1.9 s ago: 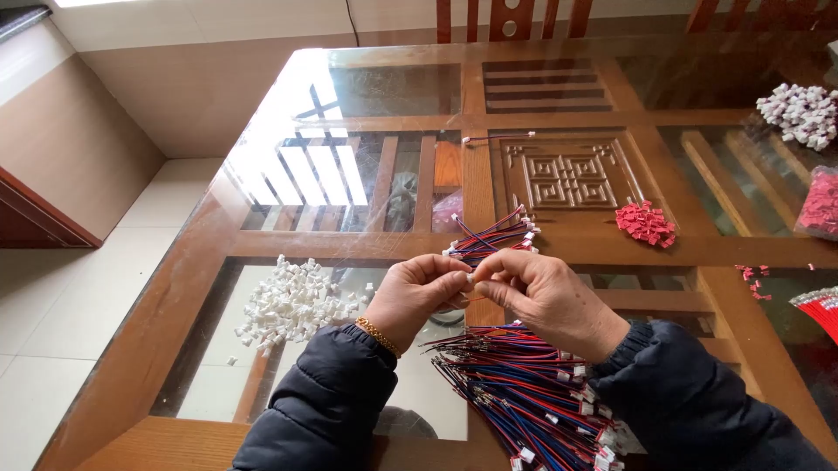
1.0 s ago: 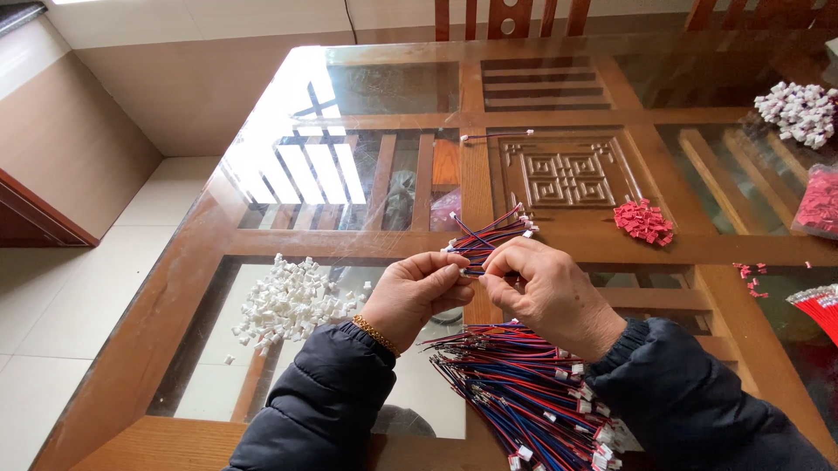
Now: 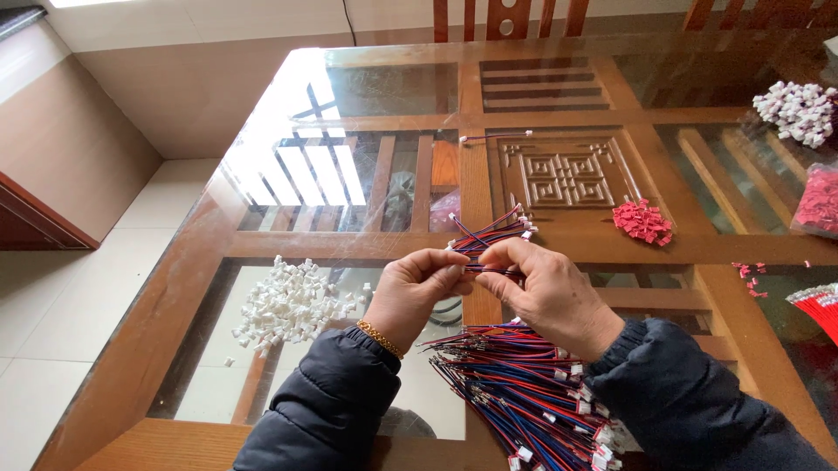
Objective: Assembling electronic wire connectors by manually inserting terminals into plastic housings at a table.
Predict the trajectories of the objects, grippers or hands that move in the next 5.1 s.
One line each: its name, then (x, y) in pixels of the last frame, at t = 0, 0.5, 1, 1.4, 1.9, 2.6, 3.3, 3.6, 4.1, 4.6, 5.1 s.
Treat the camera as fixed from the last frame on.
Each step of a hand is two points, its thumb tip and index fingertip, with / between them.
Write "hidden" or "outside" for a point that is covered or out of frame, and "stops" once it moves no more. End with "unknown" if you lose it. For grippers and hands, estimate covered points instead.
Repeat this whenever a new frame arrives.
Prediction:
red and blue wire with white plug: hidden hidden hidden hidden (498, 324) (490, 297) (504, 270) (485, 290) (485, 280) (504, 263) (483, 277)
left hand: (459, 266)/(466, 256) (466, 272)/(471, 264) (467, 269)/(470, 264) (460, 271)/(456, 244) (493, 333)/(486, 327) (496, 314)/(496, 278) (461, 282)/(465, 281) (467, 292)/(470, 295) (471, 284)/(473, 277) (468, 274)/(470, 273) (411, 260)/(409, 247)
right hand: (483, 276)/(484, 269) (486, 279)/(487, 285) (488, 268)/(487, 274) (521, 307)/(528, 310) (510, 320)/(517, 317) (511, 300)/(516, 304) (553, 265)/(557, 270) (496, 284)/(495, 276) (494, 280)/(494, 294) (493, 265)/(487, 255) (493, 275)/(487, 274)

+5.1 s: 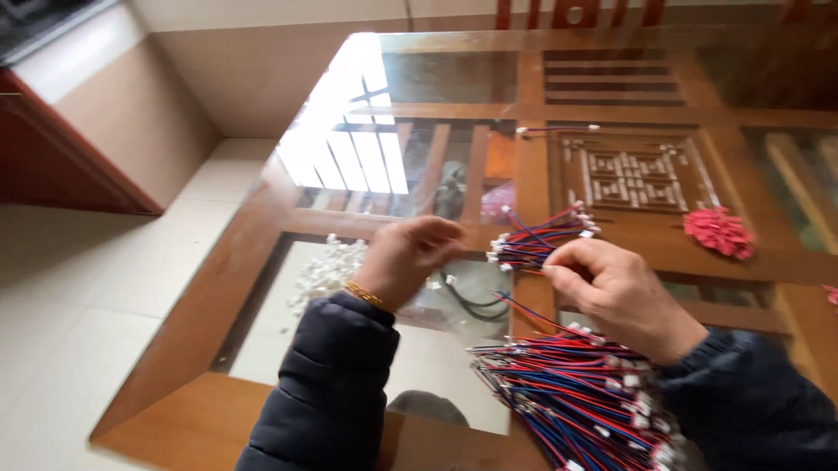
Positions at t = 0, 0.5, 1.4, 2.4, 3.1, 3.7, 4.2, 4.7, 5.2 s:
left hand: (465, 248)/(463, 235) (458, 282)/(448, 268) (520, 290)/(520, 265) (531, 297)/(527, 274) (520, 286)/(526, 269) stops
right hand: (551, 271)/(544, 270) (551, 272)/(550, 281) (541, 285)/(543, 295) (547, 293)/(551, 303) stops

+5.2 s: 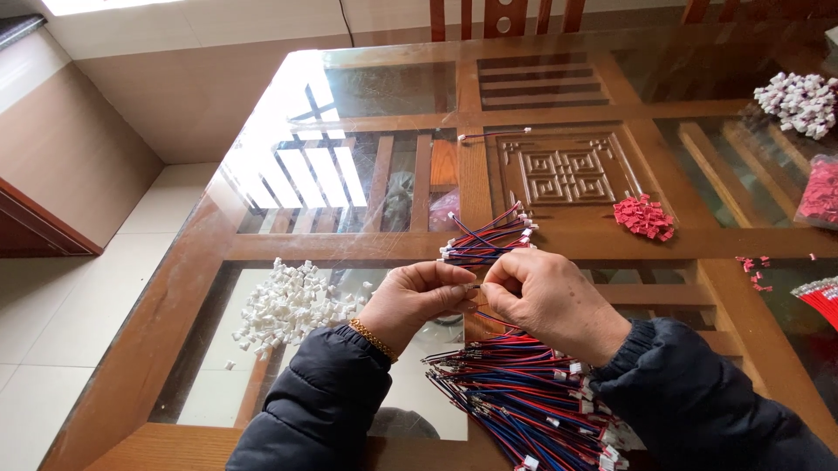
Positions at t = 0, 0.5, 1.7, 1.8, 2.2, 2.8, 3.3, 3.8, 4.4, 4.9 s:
left hand: (466, 290)/(471, 275) (464, 283)/(467, 272) (469, 284)/(471, 272) (469, 286)/(471, 273) (459, 269)/(462, 256) (455, 269)/(462, 263) (460, 272)/(468, 262) (469, 276)/(473, 264) (468, 279)/(472, 269) (472, 273)/(476, 263)

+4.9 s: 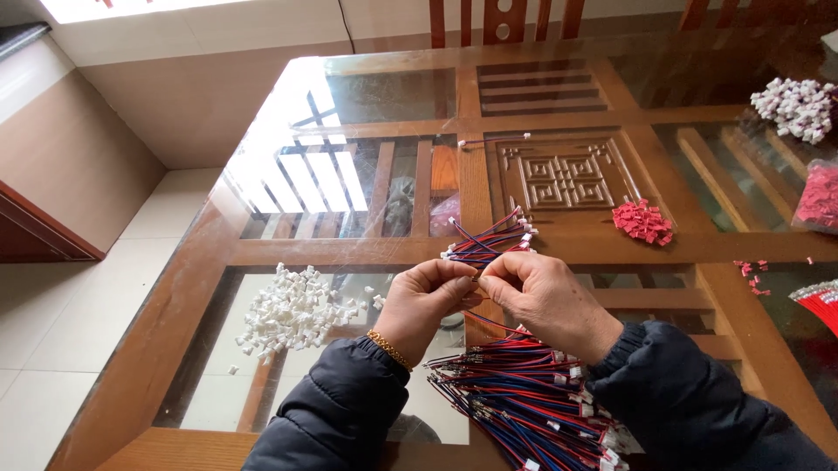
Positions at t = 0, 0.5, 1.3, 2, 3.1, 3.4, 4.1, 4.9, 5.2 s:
left hand: (473, 278)/(476, 268) (456, 273)/(463, 267) stops

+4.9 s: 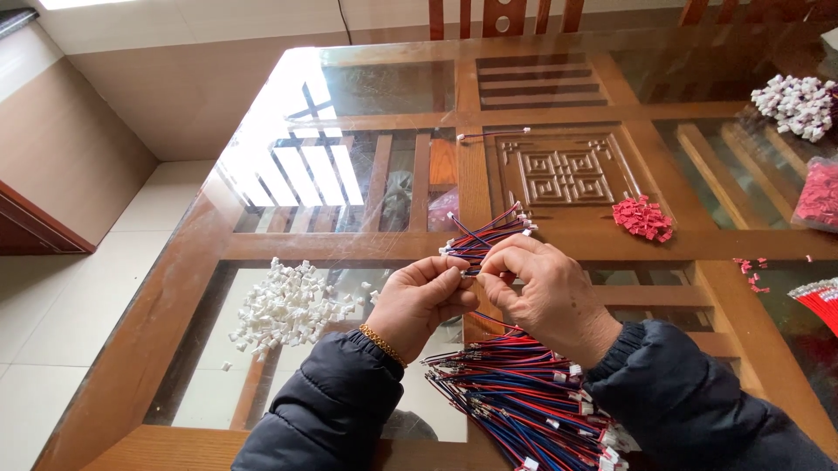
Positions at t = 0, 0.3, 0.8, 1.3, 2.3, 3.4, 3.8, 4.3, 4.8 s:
red and blue wire with white plug: (496, 321) (496, 321) (496, 321) (496, 321) (494, 292) (492, 289) (485, 294) (494, 275) (490, 277)
left hand: (458, 269)/(466, 264) (458, 269)/(468, 265) (459, 271)/(468, 266) (466, 274)/(473, 267) (476, 296)/(471, 294) (483, 294)/(488, 288) (483, 294)/(487, 294) (455, 288)/(460, 287) (459, 291)/(463, 293)
right hand: (479, 277)/(488, 284) (479, 276)/(488, 283) (482, 278)/(492, 287) (477, 279)/(486, 287) (515, 268)/(517, 292) (495, 279)/(501, 304) (487, 291)/(495, 306) (531, 272)/(540, 278) (521, 266)/(535, 279)

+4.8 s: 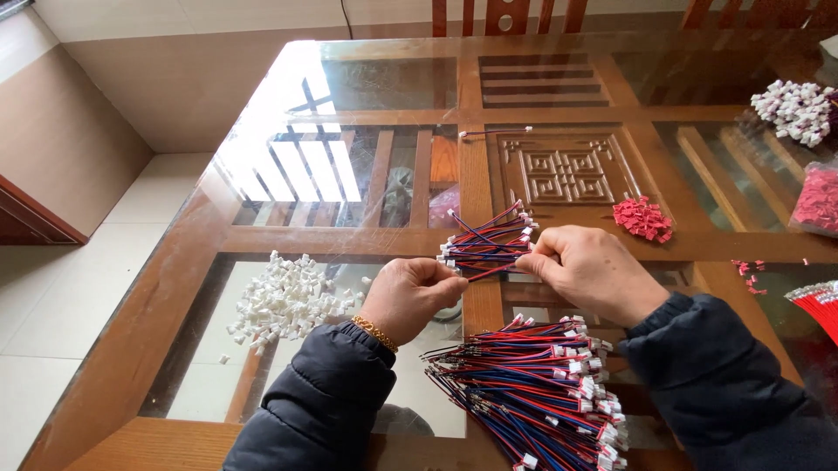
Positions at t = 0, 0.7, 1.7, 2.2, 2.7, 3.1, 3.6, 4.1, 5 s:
red and blue wire with white plug: (492, 272) (487, 284) (480, 274) (477, 281) (481, 278) (481, 280) stops
left hand: (461, 286)/(465, 287) (471, 287)/(473, 289) (472, 277)/(472, 276) (462, 285)/(465, 279) (381, 272)/(379, 264) (372, 276)/(374, 274) (459, 272)/(467, 264) (460, 278)/(467, 269) (468, 285)/(473, 277)
right hand: (523, 261)/(536, 275) (498, 278)/(506, 295) (491, 269)/(485, 280) (489, 280)/(485, 289) (490, 274)/(491, 286) (491, 278)/(490, 285) (487, 281)/(486, 290) (485, 282)/(486, 295) (485, 286)/(492, 299)

